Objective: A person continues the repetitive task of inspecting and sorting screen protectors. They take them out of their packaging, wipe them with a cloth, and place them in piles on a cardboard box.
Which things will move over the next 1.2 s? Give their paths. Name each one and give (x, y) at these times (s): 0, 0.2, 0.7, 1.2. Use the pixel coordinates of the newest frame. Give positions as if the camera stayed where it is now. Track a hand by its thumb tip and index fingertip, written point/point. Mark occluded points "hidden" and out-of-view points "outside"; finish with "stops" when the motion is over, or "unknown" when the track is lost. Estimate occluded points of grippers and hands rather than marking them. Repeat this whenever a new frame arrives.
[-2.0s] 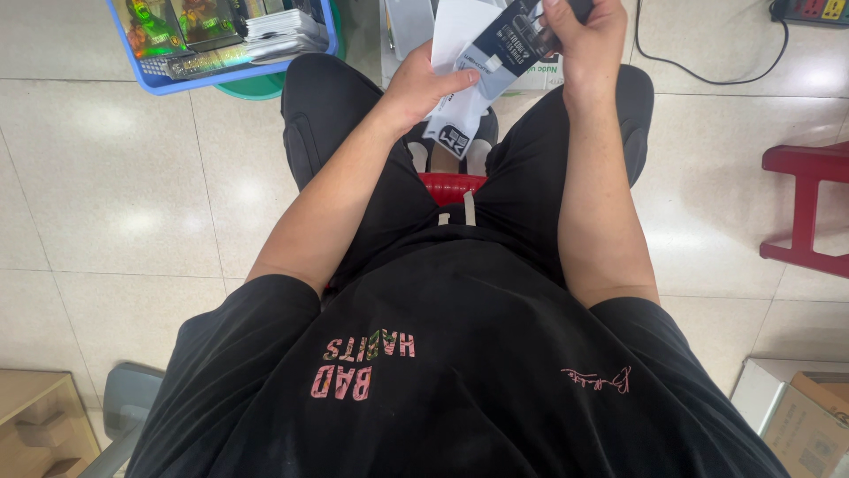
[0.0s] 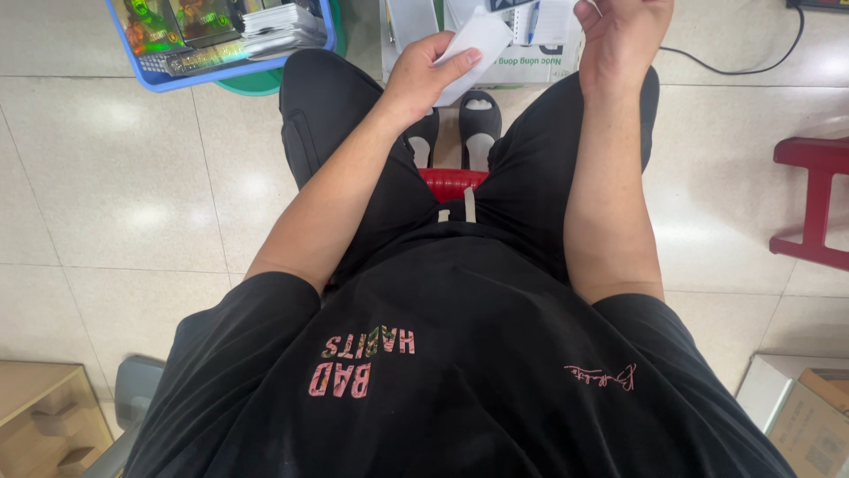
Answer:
white paper sleeve: (472, 56) (471, 58) (466, 58) (461, 85)
left hand: (480, 58)/(481, 62) (480, 54)/(485, 56) (464, 36)/(476, 66) (474, 50)/(478, 72)

